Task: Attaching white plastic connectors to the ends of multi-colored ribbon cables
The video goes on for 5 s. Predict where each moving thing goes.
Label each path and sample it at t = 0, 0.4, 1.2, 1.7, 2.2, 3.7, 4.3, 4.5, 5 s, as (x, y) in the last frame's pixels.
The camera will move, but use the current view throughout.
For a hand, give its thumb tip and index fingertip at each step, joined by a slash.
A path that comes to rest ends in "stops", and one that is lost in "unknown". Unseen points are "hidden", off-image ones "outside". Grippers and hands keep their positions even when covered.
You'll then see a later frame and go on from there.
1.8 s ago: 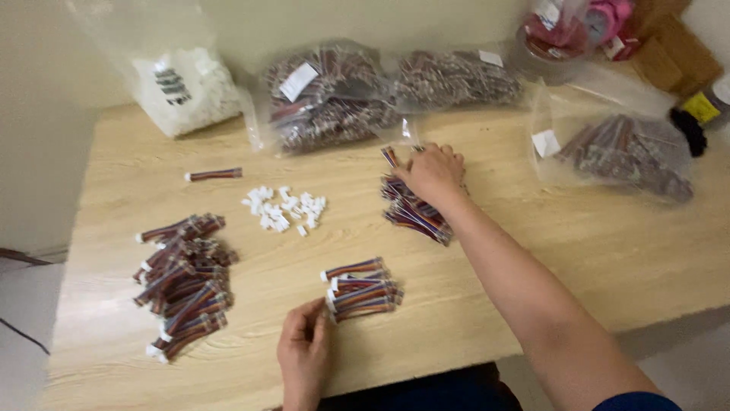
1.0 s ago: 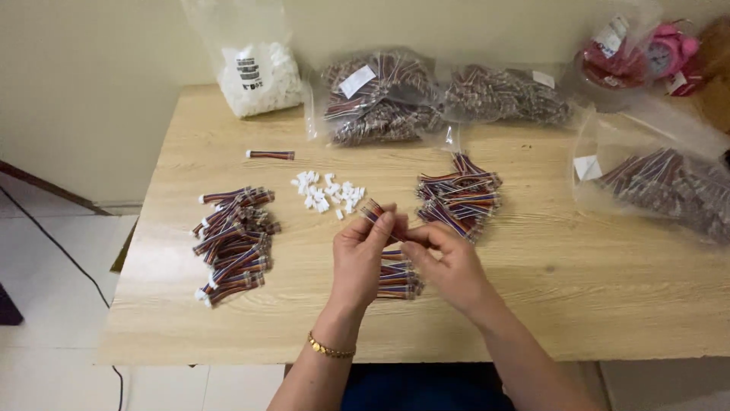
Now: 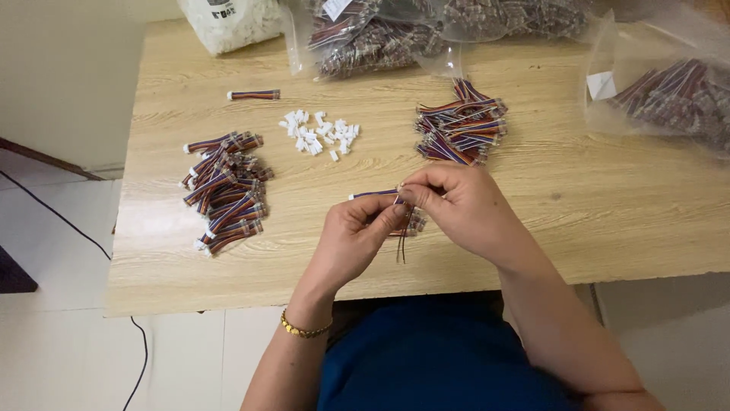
multi-colored ribbon cable: (399, 208) (405, 205) (413, 199) (396, 212) (408, 198) (400, 204) stops
left hand: (407, 208)/(413, 206) (402, 209)/(411, 211) (408, 214)/(414, 214) (393, 220)/(398, 218) (371, 207)/(369, 189) (391, 204)/(396, 200) (386, 207)/(389, 205) stops
right hand: (402, 187)/(400, 192) (411, 177)/(411, 184) (430, 172)/(428, 178) (402, 218)/(399, 206) (412, 197)/(410, 205) (398, 208)/(397, 218) (399, 215)/(393, 222) stops

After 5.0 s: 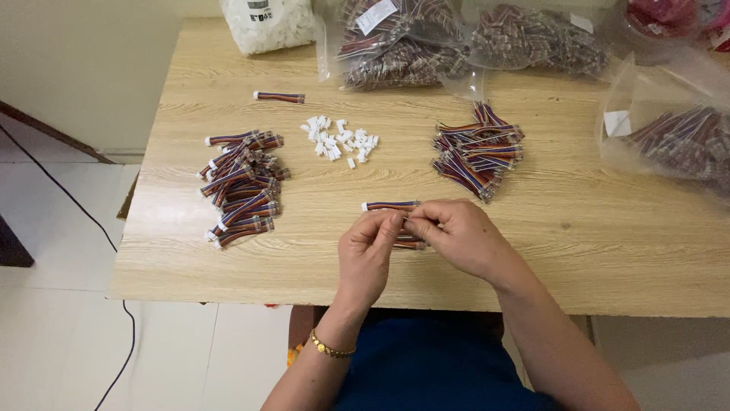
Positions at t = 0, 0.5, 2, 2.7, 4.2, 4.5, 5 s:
white plastic connector: (351, 163) (351, 163) hidden (382, 223) stops
left hand: (398, 213)/(406, 213) (381, 218)/(398, 203) (354, 185)/(355, 175) (376, 222)/(388, 205) stops
right hand: (408, 223)/(406, 229) (408, 218)/(404, 228) (412, 207)/(408, 216) (400, 227)/(401, 241) stops

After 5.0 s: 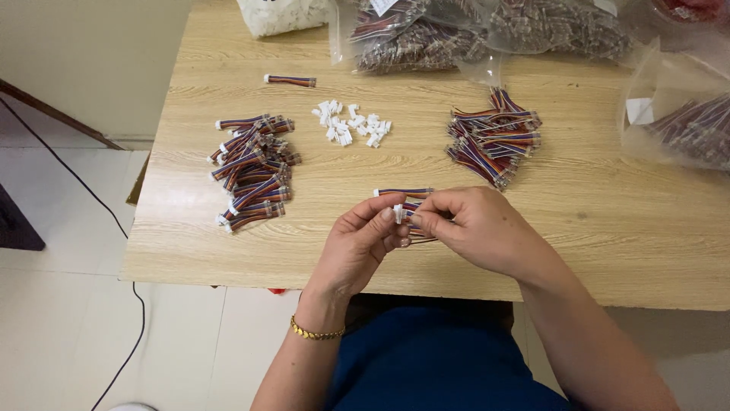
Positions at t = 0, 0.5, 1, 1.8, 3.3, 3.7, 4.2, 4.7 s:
multi-colored ribbon cable: (422, 212) (423, 213) (425, 214) (429, 222) (427, 220) (429, 220) stops
left hand: (390, 212)/(402, 198) (392, 215)/(400, 200) (396, 215)/(402, 201) (400, 221)/(405, 207) (399, 218)/(406, 208) (401, 219)/(410, 212) (407, 220)/(414, 214) (407, 218)/(413, 211)
right hand: (416, 219)/(420, 232) (419, 217)/(424, 228) (424, 219)/(428, 227) (428, 224)/(427, 228) (426, 218)/(430, 222) (429, 221)/(434, 224) (430, 224)/(438, 228) (430, 217)/(435, 223)

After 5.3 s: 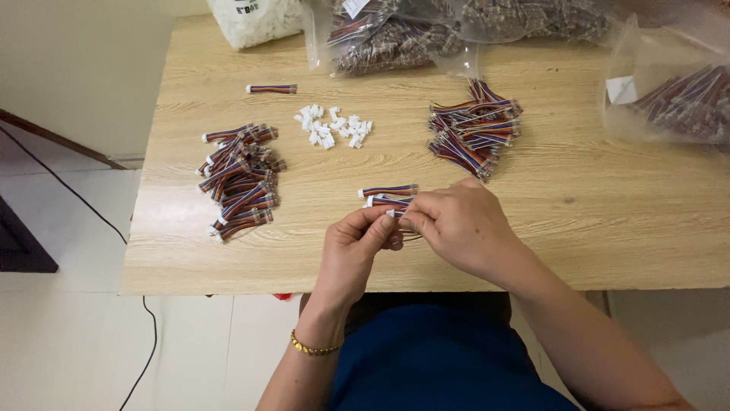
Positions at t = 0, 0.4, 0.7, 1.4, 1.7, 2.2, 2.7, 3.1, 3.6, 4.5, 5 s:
multi-colored ribbon cable: (413, 216) (416, 214) (411, 219) (412, 184) (411, 188) (412, 184) (409, 192) (416, 194) (407, 206) stops
white plastic connector: (391, 213) (395, 211) (395, 216) (385, 173) (383, 178) (384, 174) (386, 187) (392, 188) (388, 206) stops
left hand: (389, 218)/(395, 209) (393, 214)/(399, 206) (391, 219)/(398, 208) (384, 205)/(391, 198) (388, 194)/(394, 193) (382, 195)/(385, 195) (390, 200)/(393, 199) (364, 197)/(369, 189) (380, 200)/(391, 191) stops
right hand: (404, 214)/(419, 224) (413, 215)/(418, 220) (406, 218)/(416, 222) (430, 196)/(425, 205) (427, 200)/(424, 206) (428, 198)/(424, 201) (401, 206)/(401, 205) (406, 205)/(405, 205) (403, 218)/(407, 223) (409, 220)/(416, 228) (407, 218)/(413, 224)

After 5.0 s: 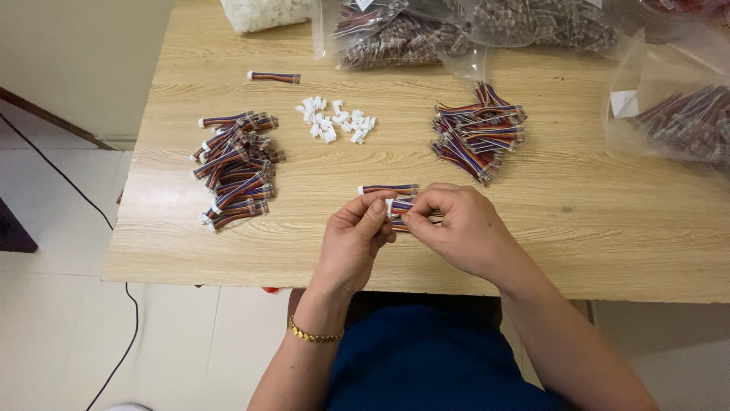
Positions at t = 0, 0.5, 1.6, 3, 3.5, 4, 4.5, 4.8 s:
multi-colored ribbon cable: (409, 209) (407, 207) (406, 205) (402, 205) (395, 204) stops
white plastic connector: (389, 208) (386, 206) (386, 203) (388, 202) (368, 198) stops
left hand: (384, 200)/(394, 193) (382, 200)/(390, 190) (382, 202)/(387, 190) (388, 204)/(390, 191) (363, 204)/(366, 194) (355, 211)/(357, 203) stops
right hand: (409, 219)/(415, 226) (406, 219)/(411, 226) (403, 210)/(407, 220) (397, 207)/(403, 217) (467, 138)/(464, 134) (518, 115)/(503, 100) (515, 129)/(512, 124) (523, 102)/(516, 96)

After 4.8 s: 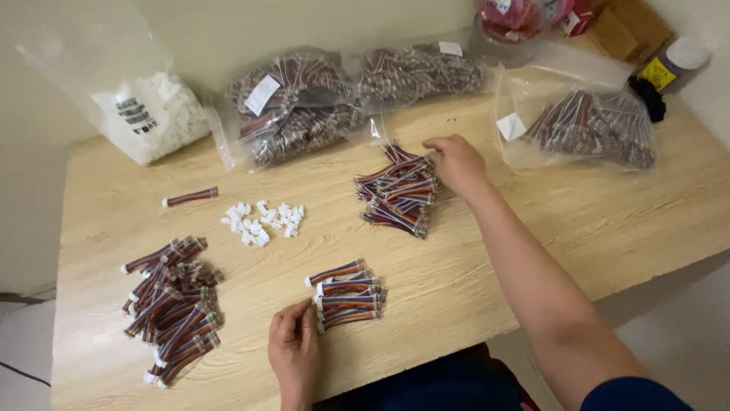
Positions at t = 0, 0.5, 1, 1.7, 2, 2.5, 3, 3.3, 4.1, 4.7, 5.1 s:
multi-colored ribbon cable: hidden (412, 160) (388, 184) (358, 276) (365, 282) (376, 277) (356, 296) (347, 289) (344, 288) (354, 285) (360, 291)
left hand: (309, 311)/(311, 302) (309, 313)/(313, 305) (292, 300)/(282, 278) (353, 294)/(362, 289) (358, 297)/(368, 295) (348, 305)/(359, 311) (352, 305)/(357, 304) (328, 294)/(332, 284) (333, 296)/(338, 289) (338, 288)/(349, 291) (349, 292)/(354, 290)
right hand: (429, 152)/(422, 147) (427, 165)/(416, 156) (415, 193)/(409, 173) (368, 281)/(358, 249) (373, 286)/(357, 254) (397, 263)/(391, 221) (359, 302)/(359, 294) (352, 288)/(355, 290) (348, 294)/(348, 293) (356, 293)/(362, 293) (362, 293)/(359, 298)

